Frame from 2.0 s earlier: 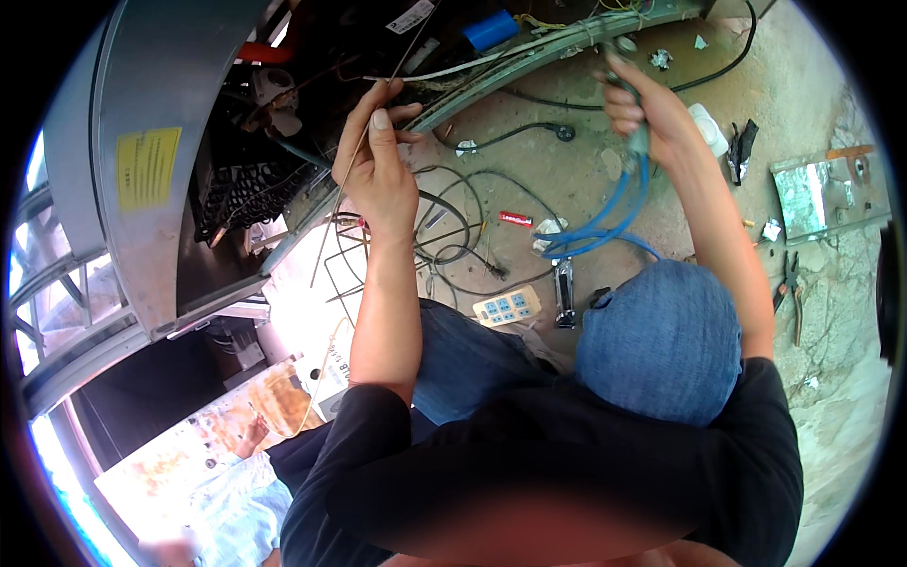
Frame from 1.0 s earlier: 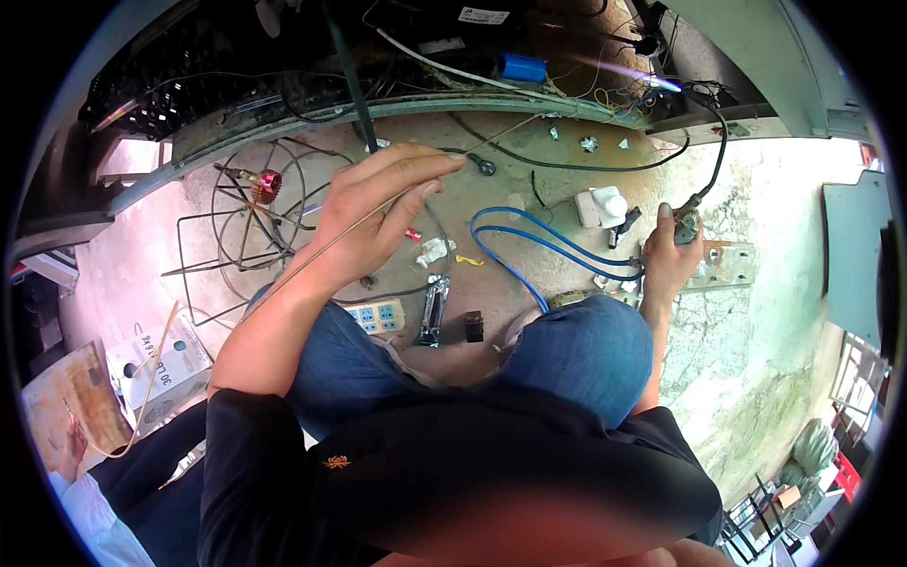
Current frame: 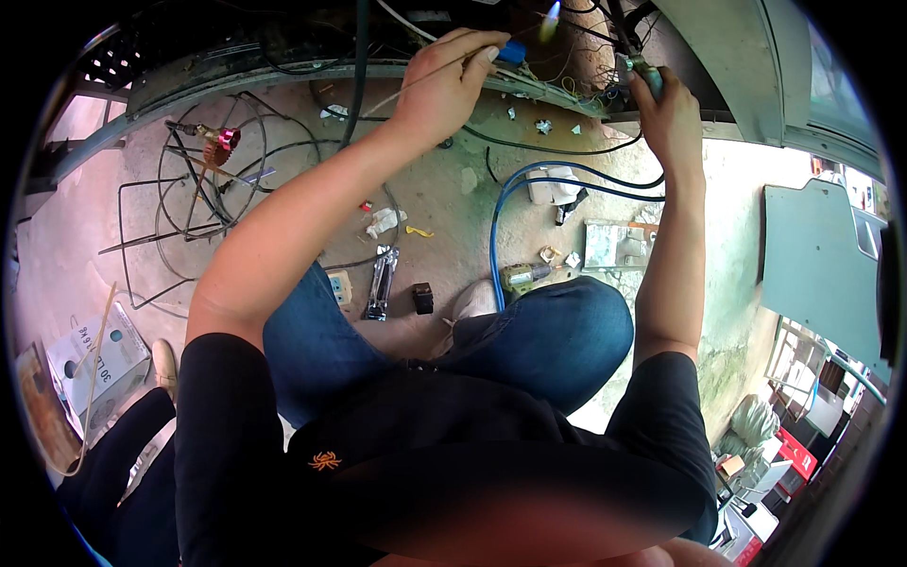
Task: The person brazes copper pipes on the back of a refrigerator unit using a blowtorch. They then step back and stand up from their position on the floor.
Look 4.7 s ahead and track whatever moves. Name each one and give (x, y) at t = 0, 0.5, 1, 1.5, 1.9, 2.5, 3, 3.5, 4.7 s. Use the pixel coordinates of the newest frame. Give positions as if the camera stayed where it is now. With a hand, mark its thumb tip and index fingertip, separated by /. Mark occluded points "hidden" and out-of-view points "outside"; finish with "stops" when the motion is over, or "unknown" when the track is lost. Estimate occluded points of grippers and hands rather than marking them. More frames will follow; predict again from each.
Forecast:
thin brazing rod: (451, 64) (447, 40) stops
left hand: (493, 50)/(507, 38) (489, 27)/(499, 21) (491, 25)/(500, 20) (493, 27)/(501, 21) (493, 28)/(500, 22) (493, 21)/(500, 16) (495, 23)/(503, 19) (496, 24)/(503, 18) (489, 29)/(502, 22)

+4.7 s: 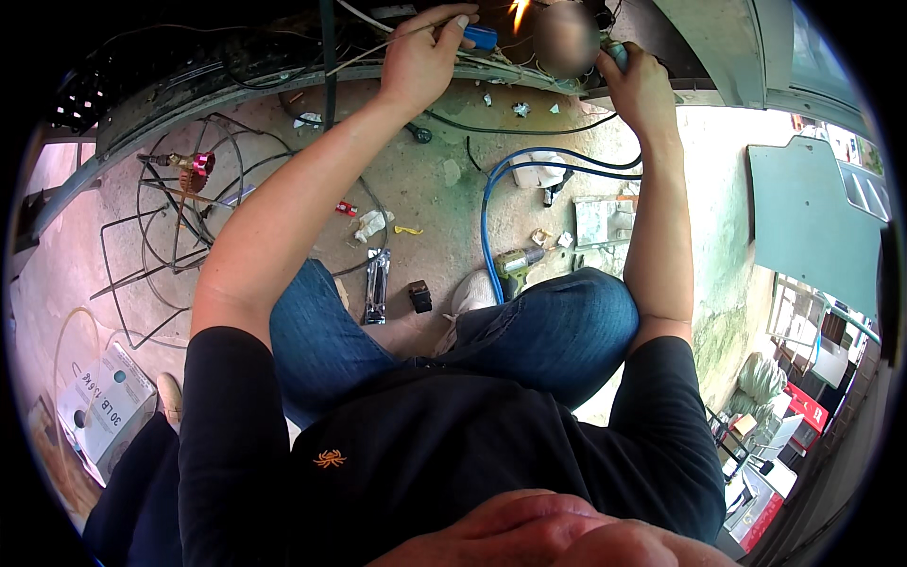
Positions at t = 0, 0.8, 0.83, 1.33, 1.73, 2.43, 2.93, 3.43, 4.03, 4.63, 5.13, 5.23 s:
brazing torch with blue hoses: hidden (641, 155) (630, 156) (548, 108) (535, 96) (534, 96) (549, 113) (597, 151) (626, 48) (610, 43) (614, 46) (618, 44)
thin brazing rod: (421, 30) (408, 52) (408, 53) (419, 57) (427, 52) (435, 49) (434, 53) (419, 48) (404, 23) stops
left hand: (464, 19)/(476, 11) (454, 36)/(467, 25) (453, 38)/(466, 28) (458, 45)/(468, 31) (473, 38)/(479, 25) (480, 33)/(484, 18) (473, 42)/(482, 29) (466, 31)/(473, 21) (455, 5)/outside stops

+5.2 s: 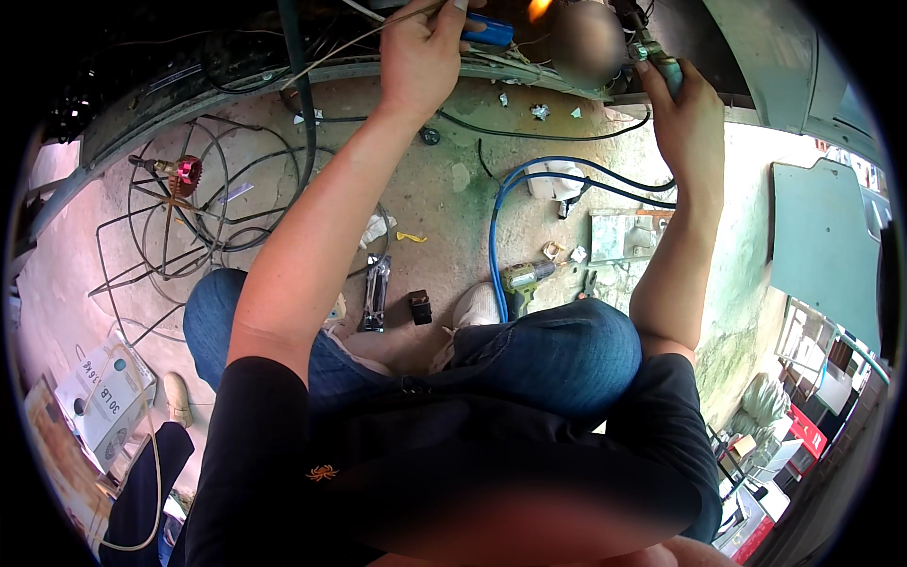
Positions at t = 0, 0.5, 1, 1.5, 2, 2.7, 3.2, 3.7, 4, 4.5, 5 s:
brazing torch with blue hoses: (649, 47) (672, 101) (647, 15) (641, 13) (694, 127) (575, 120) (562, 100) stops
thin brazing rod: (402, 17) (414, 36) (399, 21) (398, 13) (399, 26) (399, 43) (414, 29) (421, 23) stops
left hand: outside (465, 18)/(478, 7) outside outside (452, 3)/outside (451, 23)/(460, 13) (461, 14)/(467, 3) (475, 9)/outside (468, 7)/outside (478, 3)/outside (477, 4)/outside
right hand: (646, 65)/(664, 80) (662, 106)/(674, 118) (642, 23)/(667, 32) (636, 25)/(667, 35) (679, 132)/(682, 154) (584, 109)/(566, 117) (571, 89)/(550, 97) stops

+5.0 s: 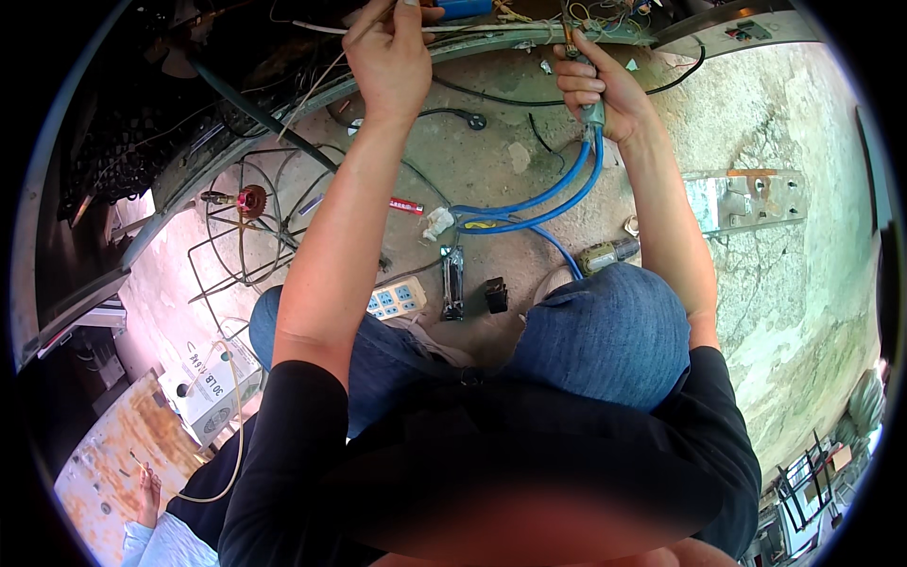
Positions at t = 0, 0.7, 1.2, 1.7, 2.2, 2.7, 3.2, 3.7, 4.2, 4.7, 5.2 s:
brazing torch with blue hoses: (572, 48) (571, 51) (573, 52) (677, 101) outside outside outside outside (681, 32) outside outside
thin brazing rod: (371, 28) (376, 38) (383, 21) (317, 41) (348, 30) (360, 29) (369, 25) (373, 26) (355, 30) (310, 35) (322, 30)
left hand: outside (410, 6)/outside outside outside outside outside outside outside outside outside outside
right hand: (579, 33)/(558, 50) (578, 35)/(557, 51) (582, 36)/(561, 52) (670, 96)/(647, 102) (643, 3)/(673, 17) outside/(654, 7) outside/(647, 3) (605, 2)/outside (665, 47)/(687, 57) outside outside

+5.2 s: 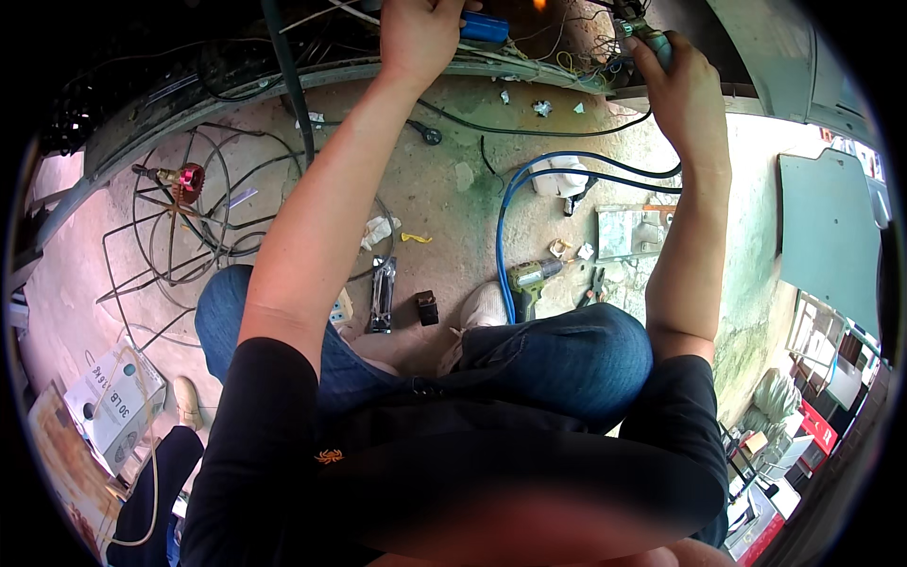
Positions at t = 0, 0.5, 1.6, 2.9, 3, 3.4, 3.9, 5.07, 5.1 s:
brazing torch with blue hoses: (639, 30) (638, 34) (670, 202) (658, 334) (650, 357) (619, 424) (600, 476) (634, 459) (631, 461)
thin brazing rod: (347, 4) (356, 5) (441, 61) (476, 303) (478, 310) (510, 305) hidden hidden hidden
left hand: outside outside (496, 44)/(506, 33) (486, 298)/(515, 295) (493, 302)/(521, 300) (509, 296)/(544, 294) (506, 272)/(533, 264) (505, 233)/(519, 226) (500, 228)/(515, 222)
right hand: (631, 39)/(655, 47) (631, 45)/(650, 53) (656, 200)/(646, 201) (645, 325)/(633, 323) (638, 351)/(627, 344) (640, 437)/(619, 412) (618, 480)/(611, 458) (627, 461)/(626, 449) (620, 464)/(621, 453)

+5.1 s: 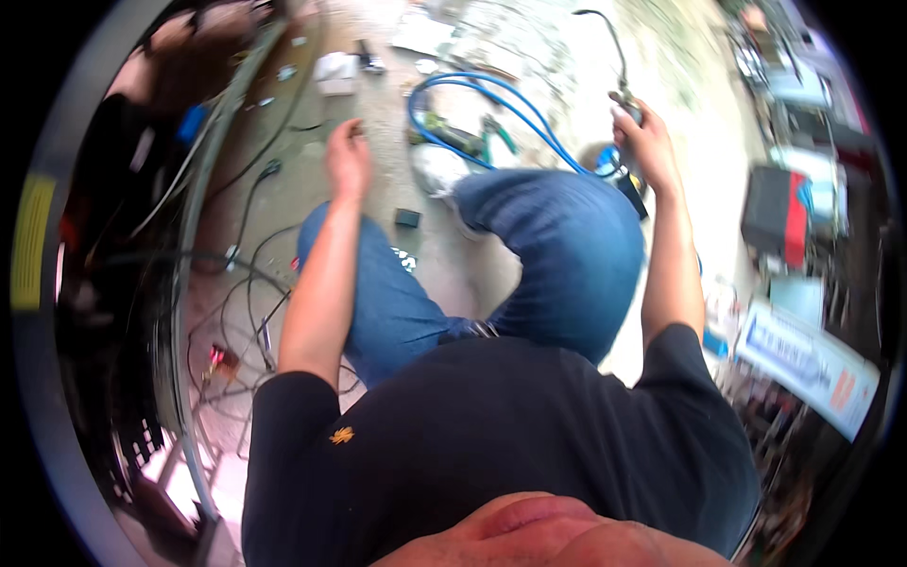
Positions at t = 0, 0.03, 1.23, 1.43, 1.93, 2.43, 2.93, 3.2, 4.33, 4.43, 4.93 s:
left hand: (359, 135)/(360, 122) (354, 138)/(355, 124) (377, 150)/(384, 135) (375, 140)/(382, 126) (369, 152)/(373, 144) (368, 162)/(368, 157) (392, 191)/(392, 179) (343, 264)/(342, 249) (294, 336)/(283, 321) stops
right hand: (621, 110)/(614, 105) (626, 118)/(622, 114) (598, 114)/(592, 104) (591, 147)/(575, 113) (488, 250)/(476, 222) (494, 263)/(479, 231) (460, 224)/(451, 199) (427, 193)/(422, 173) (462, 216)/(446, 176) (532, 190)/(530, 148) (632, 274)/(635, 271)

